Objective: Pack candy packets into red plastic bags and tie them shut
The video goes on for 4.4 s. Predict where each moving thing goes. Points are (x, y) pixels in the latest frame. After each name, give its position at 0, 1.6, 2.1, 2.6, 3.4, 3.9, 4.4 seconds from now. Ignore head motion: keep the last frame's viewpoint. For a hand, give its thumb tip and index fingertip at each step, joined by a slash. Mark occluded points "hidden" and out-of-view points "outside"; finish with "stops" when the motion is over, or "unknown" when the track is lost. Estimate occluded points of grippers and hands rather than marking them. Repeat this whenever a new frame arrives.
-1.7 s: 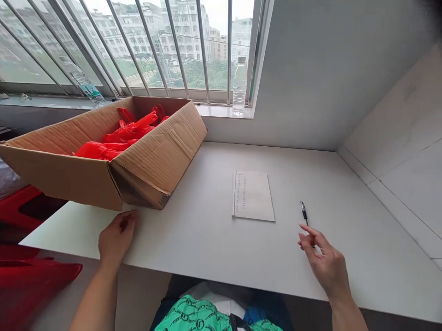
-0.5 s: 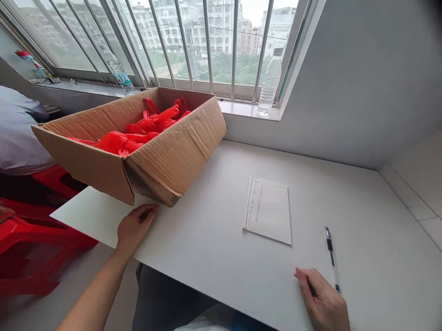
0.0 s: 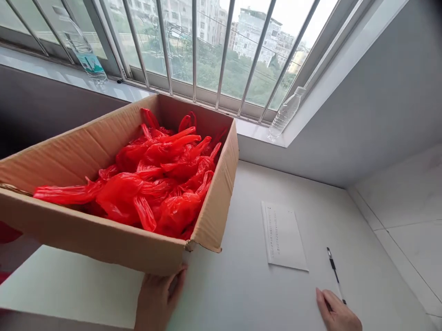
left hand: (183, 277)/(185, 272) (142, 303)/(140, 308) unknown

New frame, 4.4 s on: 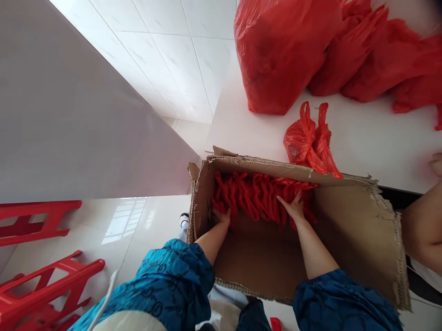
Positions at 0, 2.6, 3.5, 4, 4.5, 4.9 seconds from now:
bunch of red plastic bags: (261, 198) outside outside outside outside outside
left hand: (230, 206)/(225, 205) outside outside outside outside outside
right hand: (278, 197)/(302, 192) outside unknown

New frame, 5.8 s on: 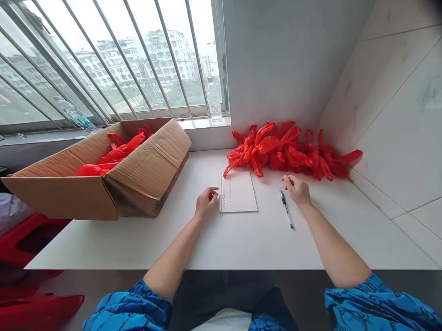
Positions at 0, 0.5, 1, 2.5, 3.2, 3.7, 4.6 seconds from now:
single red plastic bag: (237, 158) (236, 158) (227, 155) (238, 197) (234, 194) (237, 195) (237, 195)
left hand: (217, 195)/(219, 191) (226, 164)/(230, 160) (215, 150)/(217, 149) (220, 190)/(222, 185) (218, 188)/(222, 178) (233, 193)/(235, 180) (234, 193)/(234, 182)
right hand: (285, 177)/(281, 182) (285, 177)/(281, 184) (285, 179)/(282, 185) (250, 185)/(250, 189) (241, 185)/(243, 174) (235, 195)/(237, 180) (235, 195)/(237, 181)

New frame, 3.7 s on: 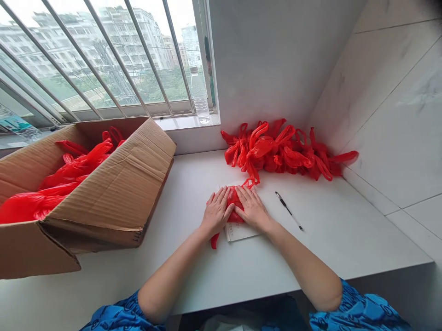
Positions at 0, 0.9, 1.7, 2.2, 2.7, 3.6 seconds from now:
left hand: (231, 204)/(231, 189) (233, 204)/(231, 190) (226, 200)/(227, 191) (230, 207)/(232, 202) (204, 194)/(207, 189) (226, 202)/(224, 189)
right hand: (234, 207)/(234, 189) (234, 207)/(234, 189) (235, 205)/(237, 185) (238, 206)/(237, 203) (258, 195)/(253, 189) (254, 195)/(258, 187)

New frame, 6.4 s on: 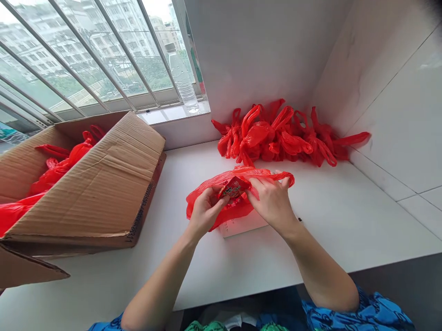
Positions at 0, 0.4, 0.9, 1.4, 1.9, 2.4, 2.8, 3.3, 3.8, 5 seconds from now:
single red plastic bag: (235, 198) (232, 204) (234, 208) (234, 208) (234, 208) (234, 208) (236, 204) (236, 205) (237, 206) (235, 209)
dark red candy packet: (234, 189) (226, 190) (227, 192) (226, 195) (232, 198) (232, 199) (239, 184) (230, 194) (231, 194) hidden
left hand: (229, 196)/(228, 189) (217, 194)/(220, 193) (223, 201)/(227, 192) (221, 203)/(226, 198) (225, 210)/(227, 199) (221, 210)/(227, 201) (220, 207)/(226, 202) (234, 228)/(218, 239) (228, 214)/(227, 210) (216, 202)/(223, 198)
right hand: (250, 188)/(248, 186) (242, 199)/(245, 187) (238, 190)/(234, 189) (236, 190)/(231, 193) (239, 184)/(240, 191) (240, 184)/(241, 192) (250, 179)/(249, 180) (239, 185)/(238, 187) (241, 185)/(239, 188) (233, 200)/(233, 205)

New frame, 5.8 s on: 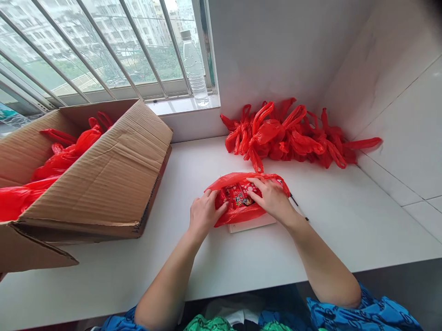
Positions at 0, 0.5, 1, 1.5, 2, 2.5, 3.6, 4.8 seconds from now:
single red plastic bag: (243, 200) (244, 192) (246, 200) (246, 200) (242, 196) (239, 198) (232, 211) (236, 209)
left hand: (225, 202)/(220, 196) (216, 190)/(219, 182) (233, 203)/(232, 213) (230, 200)/(231, 211) (227, 200)/(223, 200) (215, 206)/(201, 186) (198, 188)/(198, 186) (232, 180)/(241, 177)
right hand: (249, 191)/(246, 181) (242, 192)/(238, 184) (242, 188)/(241, 193) (241, 187)/(239, 196) (252, 188)/(243, 184) (281, 189)/(274, 184) (240, 176)/(243, 146) (239, 185)/(243, 186)

